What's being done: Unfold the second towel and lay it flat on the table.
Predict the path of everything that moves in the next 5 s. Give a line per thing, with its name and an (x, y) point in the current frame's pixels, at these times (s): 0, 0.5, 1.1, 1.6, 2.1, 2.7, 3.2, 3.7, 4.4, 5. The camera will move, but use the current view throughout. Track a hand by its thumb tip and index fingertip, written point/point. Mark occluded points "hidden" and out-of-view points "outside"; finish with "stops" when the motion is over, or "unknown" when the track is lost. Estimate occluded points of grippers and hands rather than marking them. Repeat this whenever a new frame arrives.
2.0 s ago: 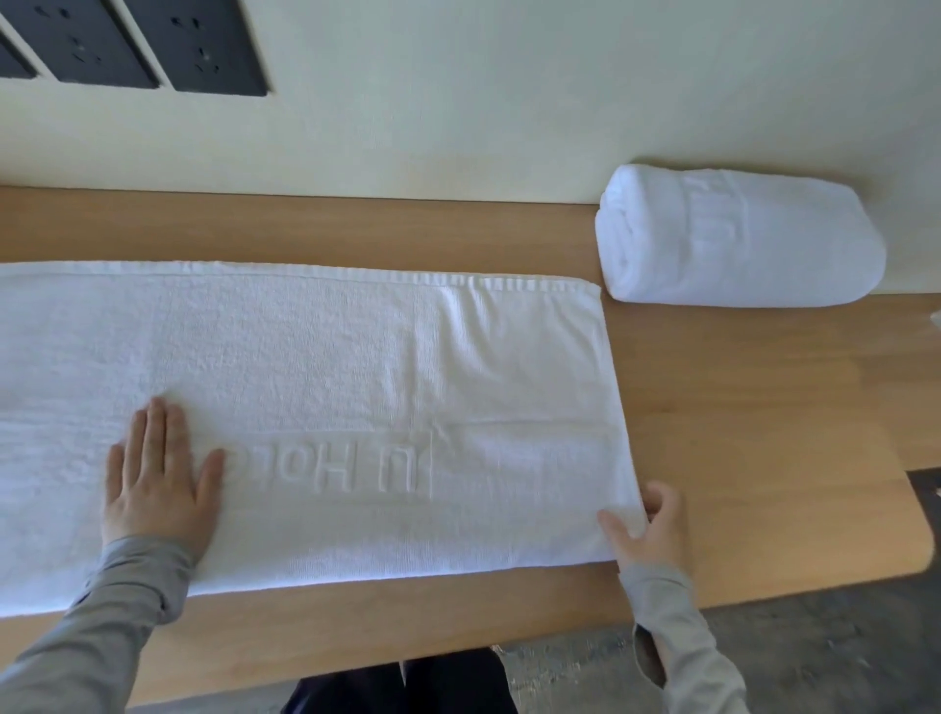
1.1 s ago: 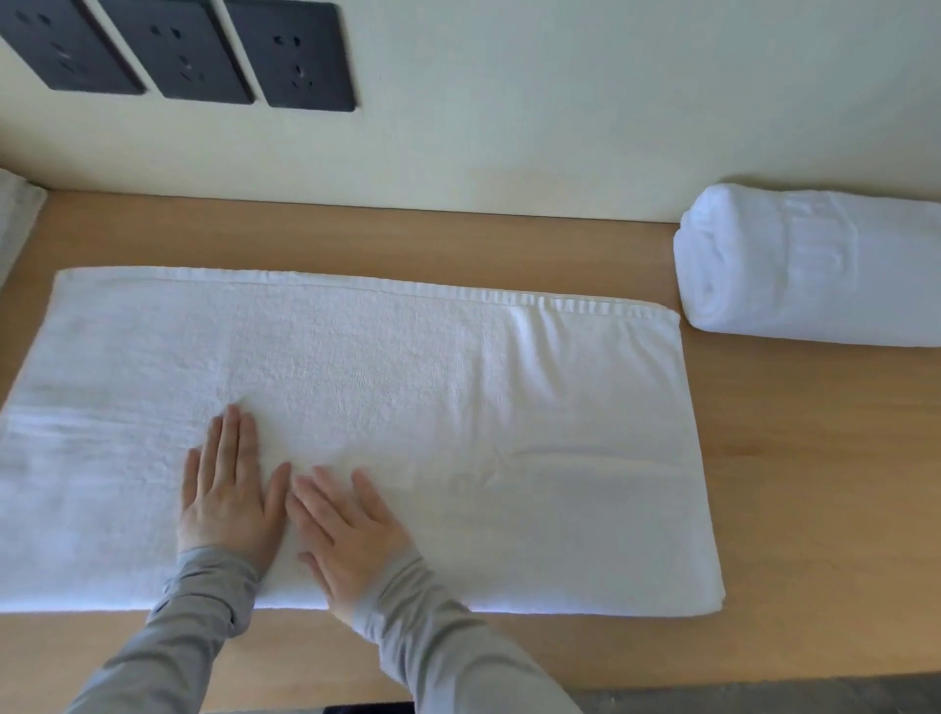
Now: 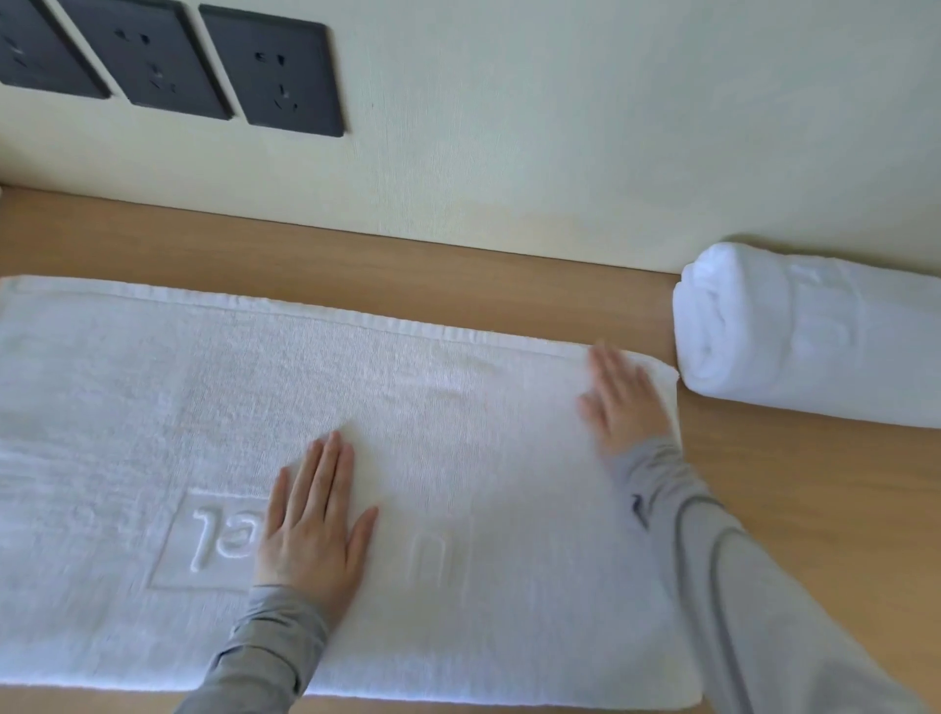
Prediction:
white U Hotel towel: (309, 486) (309, 486) (309, 486) (309, 486) (309, 486) (309, 486) (309, 486) (365, 477) (317, 486) (144, 478)
left hand: (369, 498)/(339, 446) (370, 499)/(341, 442) (371, 503)/(341, 445) (370, 502)/(340, 443) (370, 496)/(343, 444) (360, 516)/(300, 481) (574, 644)/(563, 672) (648, 660)/(617, 672) outside outside
right hand: (587, 393)/(595, 352) (485, 547)/(491, 492) (558, 634)/(565, 569) (564, 451)/(568, 400) (637, 414)/(652, 373) (635, 447)/(626, 407) (631, 373)/(622, 336) (628, 364)/(626, 334) (500, 254)/(499, 242) (35, 170)/(57, 172)

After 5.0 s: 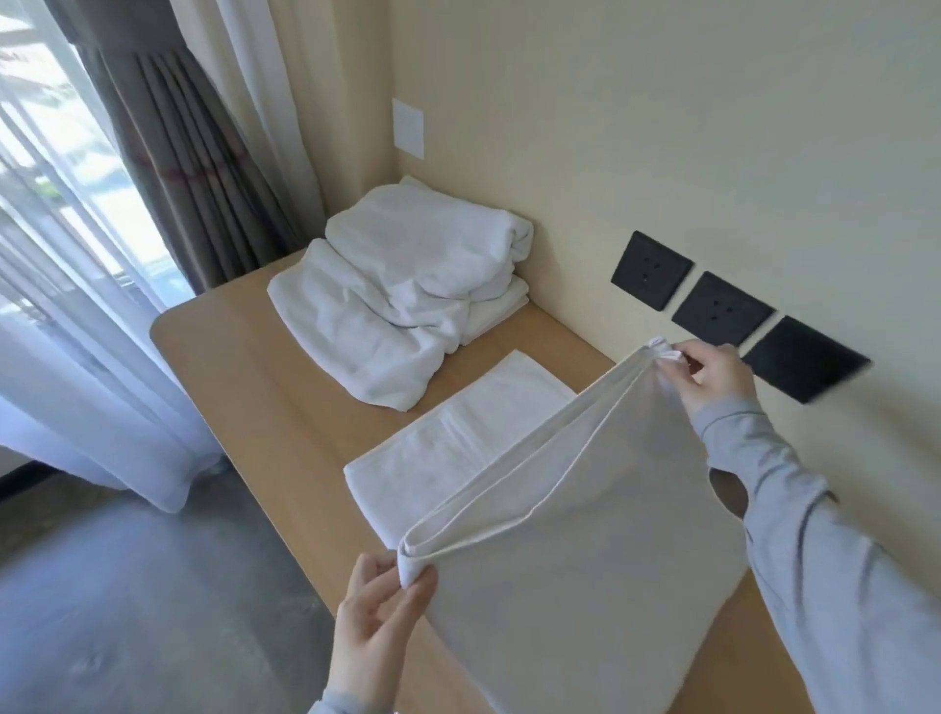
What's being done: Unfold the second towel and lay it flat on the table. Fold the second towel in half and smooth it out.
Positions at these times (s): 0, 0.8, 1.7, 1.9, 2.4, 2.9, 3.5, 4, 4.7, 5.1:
white U Hotel towel: (551, 530) (524, 513) (510, 517) (509, 515) (508, 501) (509, 509) (509, 509) (509, 509) (509, 509) (503, 521)
left hand: (435, 575)/(442, 599) (414, 438)/(400, 453) (401, 446)/(374, 465) (406, 464)/(368, 466) (360, 446)/(356, 448) (428, 466)/(406, 441) (433, 462)/(407, 431) (552, 569)/(515, 529) (413, 513)/(382, 508) (403, 498)/(405, 524)
right hand: (663, 361)/(665, 364) (504, 392)/(487, 386) (481, 380)/(496, 365) (487, 385)/(501, 372) (498, 368)/(509, 351) (514, 403)/(512, 374) (542, 503)/(542, 463) (558, 552)/(557, 518) (607, 430)/(623, 413) (573, 423)/(614, 412)

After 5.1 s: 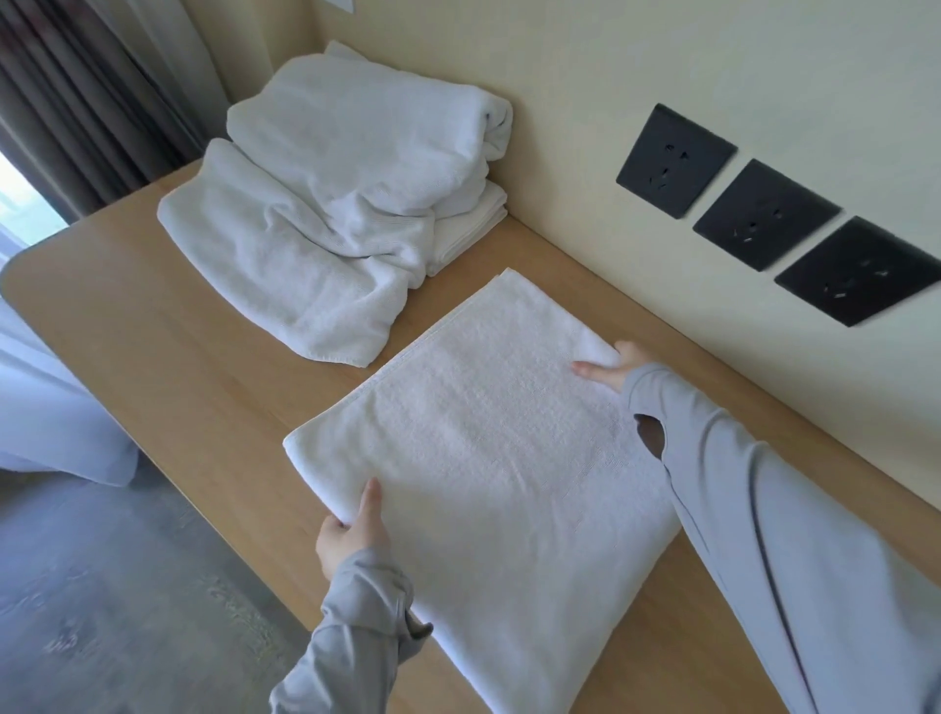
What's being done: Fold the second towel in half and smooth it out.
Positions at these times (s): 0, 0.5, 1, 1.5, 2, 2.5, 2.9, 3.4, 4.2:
white U Hotel towel: (493, 478) (581, 504) (626, 574) (626, 574) (626, 574) (642, 577) (705, 539) (681, 487) (719, 482)
left hand: (371, 478)/(377, 507) (468, 389)/(445, 410) (639, 487)/(624, 419) (582, 553)/(566, 473) outside/(525, 577) (534, 591)/(557, 539) (616, 454)/(608, 437) (639, 324)/(611, 344) (713, 400)/(699, 360)
right hand: (569, 362)/(612, 344) (726, 484)/(765, 518) (755, 623)/(775, 598) (732, 665)/(750, 612) outside outside outside (852, 531)/(873, 534) (871, 504)/(910, 492)

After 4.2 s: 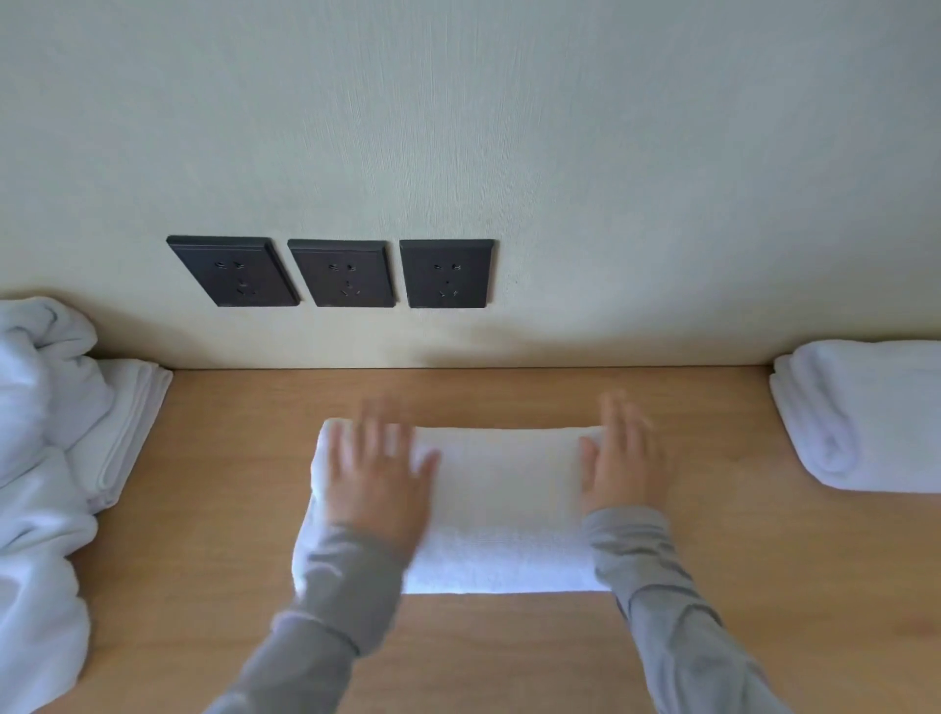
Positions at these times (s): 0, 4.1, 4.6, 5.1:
white U Hotel towel: (478, 508) hidden outside outside

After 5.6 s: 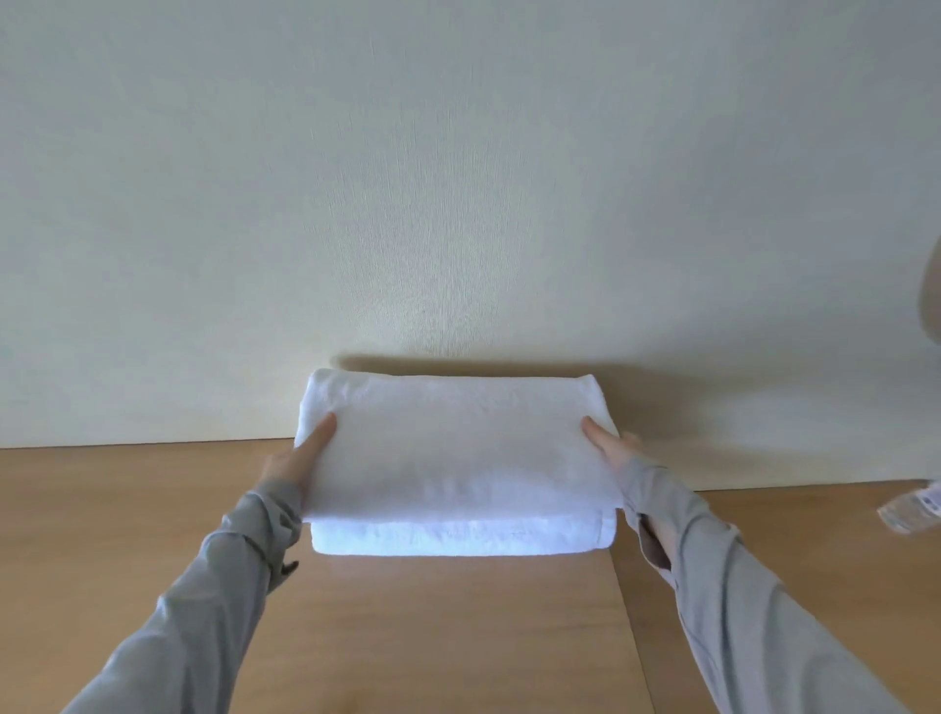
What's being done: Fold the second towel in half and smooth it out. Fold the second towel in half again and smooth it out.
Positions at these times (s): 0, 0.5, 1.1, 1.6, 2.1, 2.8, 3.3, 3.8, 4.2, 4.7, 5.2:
left hand: (340, 412)/(326, 447) (346, 413)/(340, 449) (446, 423)/(426, 376) (426, 421)/(411, 379) (109, 418)/(72, 361) unknown
right hand: (576, 418)/(583, 433) (589, 421)/(594, 430) (516, 421)/(532, 383) (520, 410)/(537, 378) (274, 360)/(299, 333) unknown

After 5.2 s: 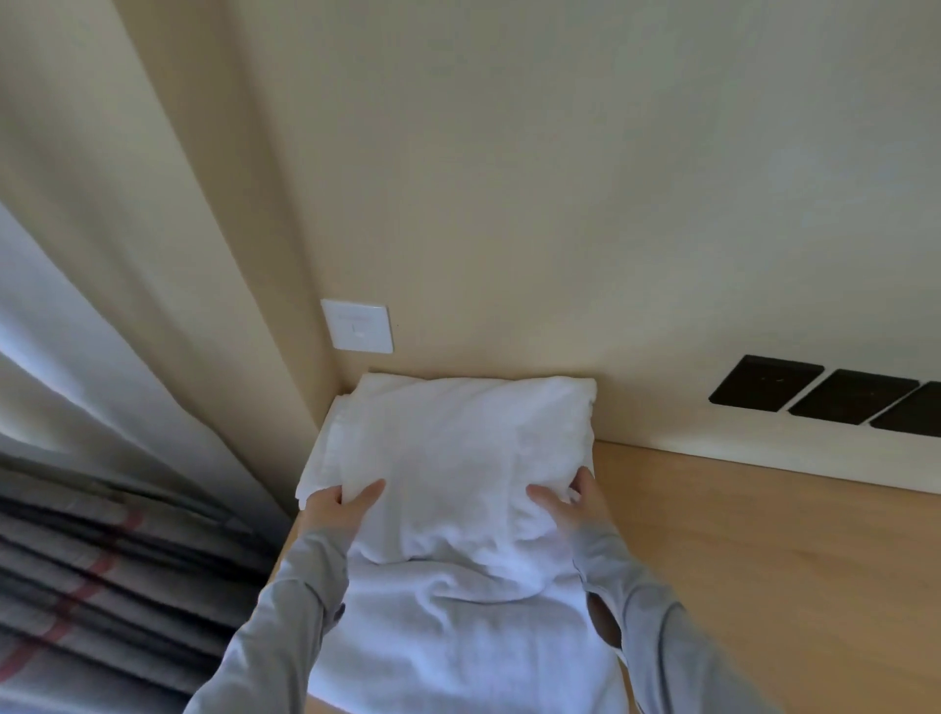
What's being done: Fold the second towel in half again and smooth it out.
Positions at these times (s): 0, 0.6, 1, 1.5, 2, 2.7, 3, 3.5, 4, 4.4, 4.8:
white U Hotel towel: (456, 530) (467, 555) (584, 505) outside outside outside outside outside outside outside outside
left hand: (380, 481)/(367, 512) (327, 423)/(329, 445) (344, 318)/(365, 346) outside outside/(872, 557) outside outside outside outside outside/(829, 564) (876, 605)/(781, 554)
right hand: (527, 493)/(543, 477) (570, 458)/(574, 445) (799, 402)/(811, 428) outside outside outside outside outside outside outside outside

